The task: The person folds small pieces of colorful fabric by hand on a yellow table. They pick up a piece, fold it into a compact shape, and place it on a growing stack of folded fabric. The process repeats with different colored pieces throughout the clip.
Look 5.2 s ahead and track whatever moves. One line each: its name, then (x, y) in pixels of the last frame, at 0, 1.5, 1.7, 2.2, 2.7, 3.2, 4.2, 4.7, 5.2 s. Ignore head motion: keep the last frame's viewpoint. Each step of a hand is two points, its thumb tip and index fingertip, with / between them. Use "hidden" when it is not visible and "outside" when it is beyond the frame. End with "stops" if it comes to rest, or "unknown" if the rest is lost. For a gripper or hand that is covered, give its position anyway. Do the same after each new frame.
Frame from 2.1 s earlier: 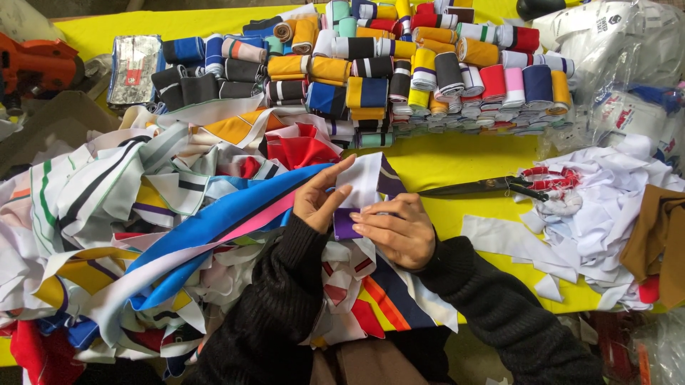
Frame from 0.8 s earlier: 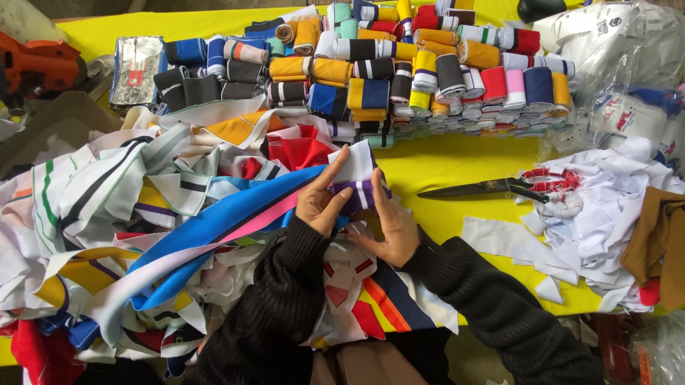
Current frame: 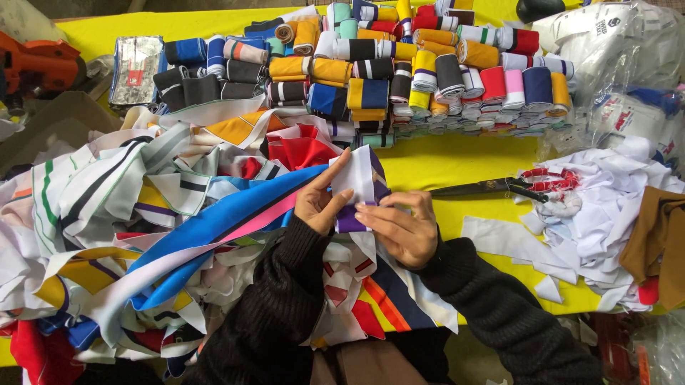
purple and white fabric strip: (354, 203) (363, 197) (357, 201) (357, 210) (369, 200) (370, 195) (361, 198) (360, 207) (369, 193)
left hand: (351, 188)/(342, 150) (360, 199)/(350, 155) (359, 197)/(352, 155) (344, 189)/(356, 160) (371, 206)/(366, 163) (373, 210)/(363, 160) (360, 195)/(351, 156) (351, 192)/(352, 161) (370, 203)/(362, 163)
right hand: (368, 223)/(359, 219) (379, 205)/(367, 203) (374, 213)/(364, 209) (371, 227)/(361, 224) (384, 196)/(383, 185) (378, 203)/(389, 165) (371, 205)/(377, 183) (376, 220)/(370, 212) (380, 201)/(396, 171)

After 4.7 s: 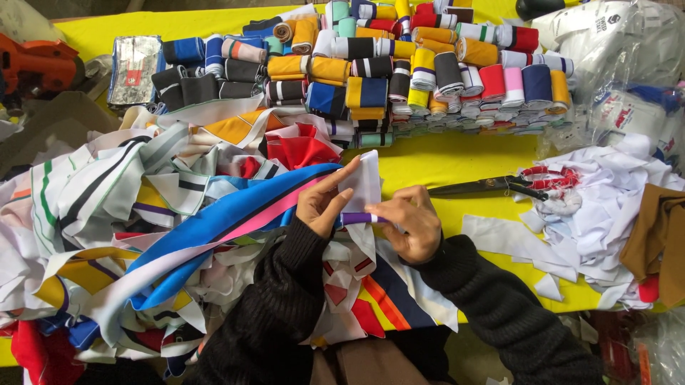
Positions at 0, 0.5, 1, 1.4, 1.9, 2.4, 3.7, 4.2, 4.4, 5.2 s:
purple and white fabric strip: (360, 205) (369, 191) (365, 195) (360, 196) (358, 207) (362, 193) (361, 200) (371, 198) (371, 198) (365, 196)
left hand: (351, 190)/(352, 160) (370, 202)/(362, 162) (365, 199)/(356, 158) (358, 192)/(354, 157) (347, 187)/(358, 162) (367, 201)/(355, 157) (349, 190)/(354, 160) (371, 206)/(365, 164) (374, 209)/(366, 166) (362, 198)/(359, 163)
right hand: (376, 218)/(369, 211) (380, 200)/(395, 169) (357, 217)/(389, 162) (371, 211)/(364, 206) (374, 219)/(368, 204) (370, 210)/(394, 163) (378, 213)/(369, 202) (384, 195)/(390, 185) (387, 194)/(394, 186) (354, 224)/(397, 153)

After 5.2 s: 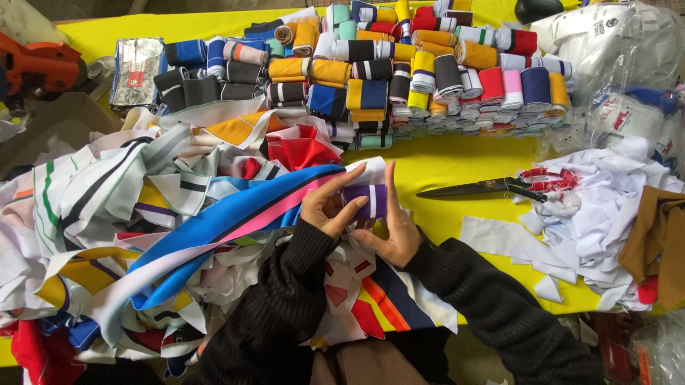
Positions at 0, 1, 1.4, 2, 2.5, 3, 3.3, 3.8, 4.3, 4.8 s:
purple and white fabric strip: (365, 198) (376, 197) (372, 198) (375, 204) (372, 198) (376, 193) (372, 197) (373, 203) (370, 196) (386, 177)
left hand: (362, 200)/(359, 166) (377, 220)/(368, 174) (367, 204)/(359, 164) (373, 208)/(358, 159) (373, 204)/(371, 189) (377, 210)/(358, 156) (373, 205)/(357, 157) (376, 210)/(361, 165) (367, 199)/(355, 163) (363, 195)/(347, 167)
right hand: (353, 227)/(396, 156) (384, 199)/(385, 191) (390, 200)/(394, 199) (388, 198)/(387, 197) (395, 192)/(380, 199) (383, 200)/(395, 169) (378, 204)/(383, 172) (378, 201)/(377, 184) (378, 200)/(382, 186) (394, 179)/(409, 159)

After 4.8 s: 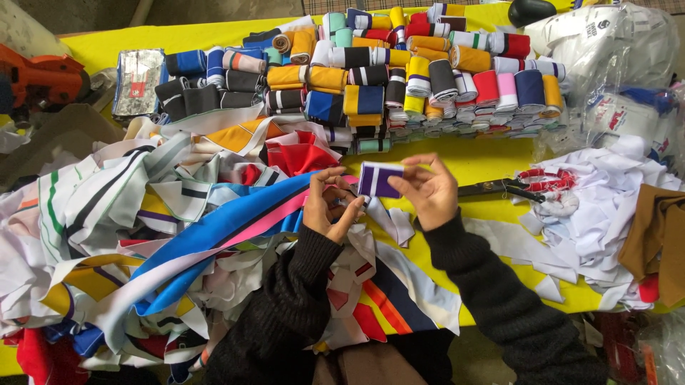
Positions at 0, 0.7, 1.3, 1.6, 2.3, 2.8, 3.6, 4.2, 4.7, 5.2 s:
purple and white fabric strip: (380, 180) (364, 96) stops
white fabric strip with red and black stripe: (348, 277) (348, 277) (348, 277) (352, 263) (421, 246) (417, 220) (414, 244) (425, 264) (459, 238) (443, 218)
left hand: (359, 198)/(344, 171) (370, 215)/(371, 206) (352, 224)/(353, 209) (346, 228)/(348, 215) (384, 246)/(380, 249) (362, 261)/(364, 235) (375, 256)/(374, 239) (405, 250)/(390, 269) (387, 265)/(373, 265) (382, 226)/(381, 214)
right hand: (390, 182)/(404, 162) (372, 87)/(385, 80) (362, 144)/(370, 144) (361, 250)/(369, 241) (431, 235)/(429, 231) (457, 194)/(454, 201) (429, 249)/(427, 238) (415, 287)/(404, 233) (494, 222)/(496, 220) (448, 212)/(461, 195)

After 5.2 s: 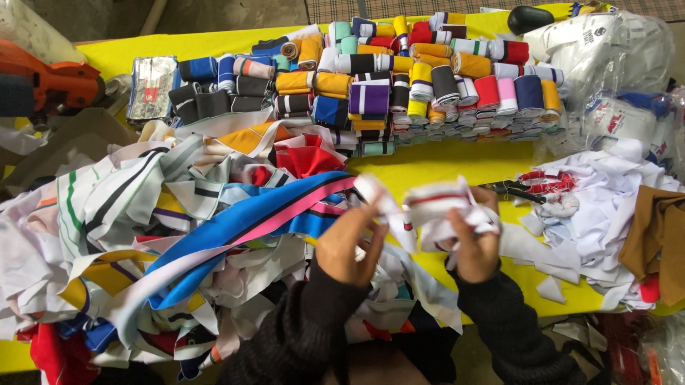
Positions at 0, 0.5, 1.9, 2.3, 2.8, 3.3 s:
white fabric strip with red and black stripe: (447, 214) (381, 250) (357, 220) (356, 222) (355, 214) (354, 215)
small white fabric piece with red stripe: (383, 205) (388, 176) stops
left hand: (386, 224)/(386, 212) (371, 233)/(383, 248) (346, 203)/(348, 222) (341, 197)/(347, 210) (346, 204)/(352, 204) (354, 214)/(353, 203)
right hand: (452, 211)/(465, 196) (399, 250)/(361, 222) (383, 216)/(372, 212) (370, 253)/(357, 249) (375, 224)/(376, 224) (367, 228)/(375, 223)

